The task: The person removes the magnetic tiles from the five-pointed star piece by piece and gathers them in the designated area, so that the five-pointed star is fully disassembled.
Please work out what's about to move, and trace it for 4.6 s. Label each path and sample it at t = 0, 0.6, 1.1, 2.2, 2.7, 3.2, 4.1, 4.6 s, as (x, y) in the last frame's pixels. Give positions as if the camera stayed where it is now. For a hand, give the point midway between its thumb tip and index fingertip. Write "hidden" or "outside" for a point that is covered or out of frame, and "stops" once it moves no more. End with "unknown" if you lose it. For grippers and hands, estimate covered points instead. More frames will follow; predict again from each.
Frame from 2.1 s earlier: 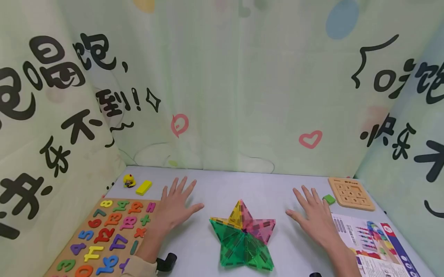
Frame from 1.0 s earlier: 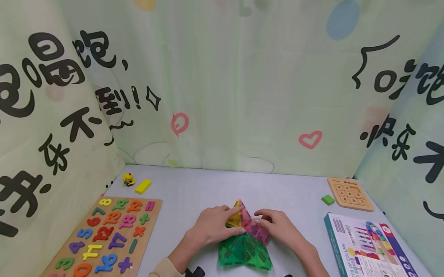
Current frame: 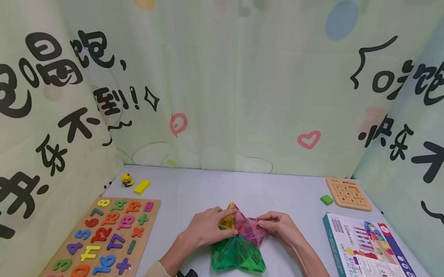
pink right-triangle tile: (251, 226) (252, 218) (257, 203) (262, 190) stops
pink right-triangle tile: (256, 237) (256, 237) (256, 237) (256, 237) (256, 237) (253, 236) (253, 235) (256, 228)
right hand: (262, 217) (263, 214) (271, 200) (277, 188) (264, 204) (260, 226) (265, 223) (267, 218)

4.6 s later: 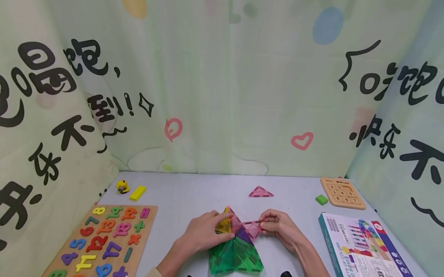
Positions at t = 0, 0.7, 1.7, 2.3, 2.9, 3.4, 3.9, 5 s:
pink right-triangle tile: (253, 229) (259, 210) (261, 205) stops
purple triangle tile: (243, 235) (243, 235) (243, 235) (243, 235) (243, 234) (245, 230) (257, 227) hidden
right hand: (264, 219) (273, 202) (271, 202) (250, 229) (248, 230) (245, 231) (268, 220) (250, 216)

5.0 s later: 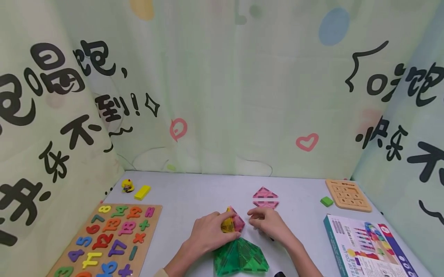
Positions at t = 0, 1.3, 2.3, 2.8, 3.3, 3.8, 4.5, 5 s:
pink right-triangle tile: (238, 222) (237, 221) (239, 221) (246, 218) (284, 199) (297, 202) (293, 203) (300, 205)
right hand: (254, 217) (245, 216) (248, 219) (255, 211) (291, 191) (305, 194) (298, 194) (242, 216)

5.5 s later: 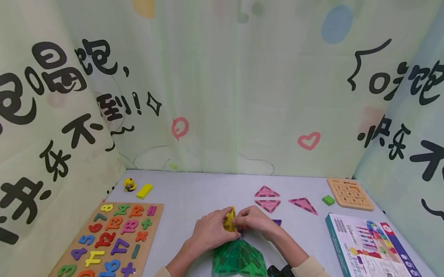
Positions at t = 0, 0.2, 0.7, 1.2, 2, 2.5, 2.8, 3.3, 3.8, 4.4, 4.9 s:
yellow right-triangle tile: (230, 220) (230, 220) (231, 220) (240, 217) (283, 213) (295, 215) (292, 212) (299, 216) stops
purple triangle tile: (239, 229) (239, 229) (239, 229) (239, 229) (239, 229) (239, 229) (239, 229) (236, 228) (234, 226) (241, 226) (290, 229)
left hand: (242, 218) (242, 219) (243, 220) (242, 221) (243, 223) (243, 223) (242, 223) (242, 225) (242, 225) (242, 226) (239, 229)
right hand: (241, 222) (242, 221) (242, 221) (249, 215) (294, 208) (308, 211) (297, 209) (247, 223) (243, 216) (251, 215) (299, 221)

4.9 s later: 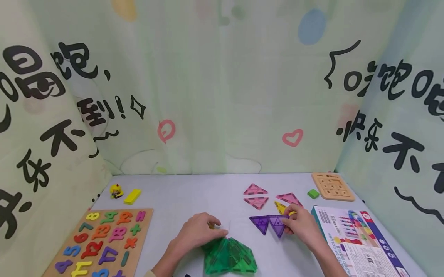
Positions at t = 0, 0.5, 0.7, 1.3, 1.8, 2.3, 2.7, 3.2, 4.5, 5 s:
yellow right-triangle tile: hidden (212, 227) (211, 227) (216, 231) (216, 230) (215, 228) (216, 225) (217, 206) (220, 192) (220, 192)
left hand: (230, 228) (230, 230) (227, 229) (218, 226) (217, 223) (217, 222) (218, 220) (218, 203) (217, 222) (214, 232)
right hand: (287, 215) (293, 223) (293, 224) (286, 220) (234, 229) (226, 231) stops

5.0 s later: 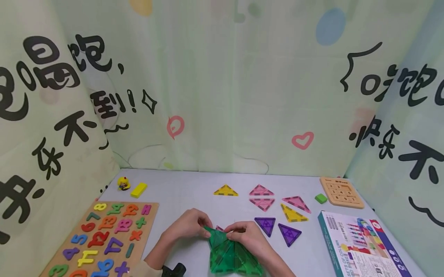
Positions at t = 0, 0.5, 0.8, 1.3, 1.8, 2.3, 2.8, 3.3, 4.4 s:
green right-triangle tile: (215, 235) (215, 236) (215, 236) (216, 230) (223, 214) (227, 206) stops
pink equilateral triangle tile: (220, 229) (220, 229) (220, 229) (220, 229) (220, 229) (220, 229) (220, 229) (223, 238) (228, 229)
left hand: (218, 230) (217, 227) (217, 226) (216, 221) (221, 207) (226, 200) (225, 213) (227, 226) (228, 218)
right hand: (230, 231) (231, 231) (230, 232) (231, 231) (232, 232) (233, 232) (232, 232) (235, 234) (240, 237)

